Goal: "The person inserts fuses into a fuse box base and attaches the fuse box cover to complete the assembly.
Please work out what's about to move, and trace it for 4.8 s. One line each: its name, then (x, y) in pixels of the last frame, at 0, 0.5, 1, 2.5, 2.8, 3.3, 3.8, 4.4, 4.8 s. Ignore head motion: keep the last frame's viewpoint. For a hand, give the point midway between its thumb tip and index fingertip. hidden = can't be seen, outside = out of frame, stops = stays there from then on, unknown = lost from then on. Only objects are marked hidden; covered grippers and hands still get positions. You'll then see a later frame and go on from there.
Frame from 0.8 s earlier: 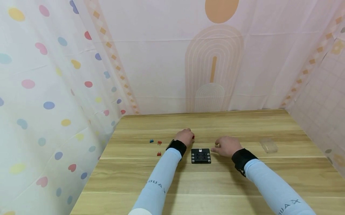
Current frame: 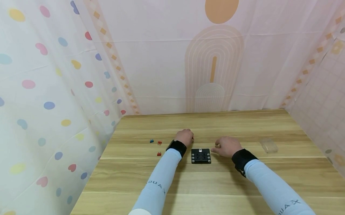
red blade fuse: hidden hidden hidden (192, 139) (191, 138) (192, 137) (195, 138) (200, 140) (199, 141)
left hand: (184, 139) (184, 140) (184, 140) (184, 140) (183, 139) (184, 139) (187, 139) (191, 141) (190, 142)

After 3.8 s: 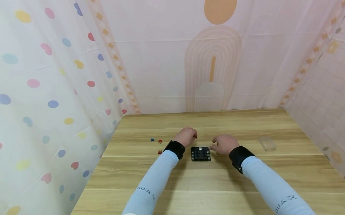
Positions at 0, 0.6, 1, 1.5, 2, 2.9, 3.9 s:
red blade fuse: (195, 136) (199, 138) (198, 139) (197, 141) (196, 144) (197, 148) hidden
left hand: (187, 138) (191, 140) (190, 141) (189, 142) (189, 145) (190, 149) (190, 150)
right hand: (203, 144) (204, 144) (203, 145) (201, 149) (198, 153) (197, 155) (197, 156)

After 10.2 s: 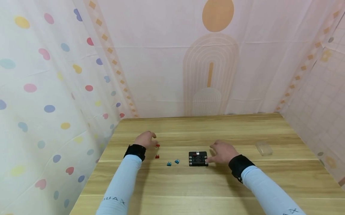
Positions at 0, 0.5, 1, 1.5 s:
left hand: (149, 140) (144, 142) stops

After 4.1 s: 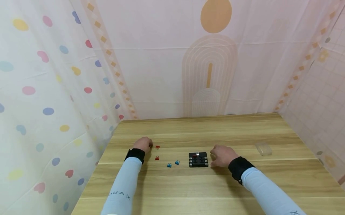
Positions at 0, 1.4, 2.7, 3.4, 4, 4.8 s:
blue blade fuse: (151, 145) (151, 144) (160, 141) (170, 141) (177, 143) (186, 146)
left hand: (143, 146) (144, 145) (153, 142) (162, 142) (170, 144) (180, 147)

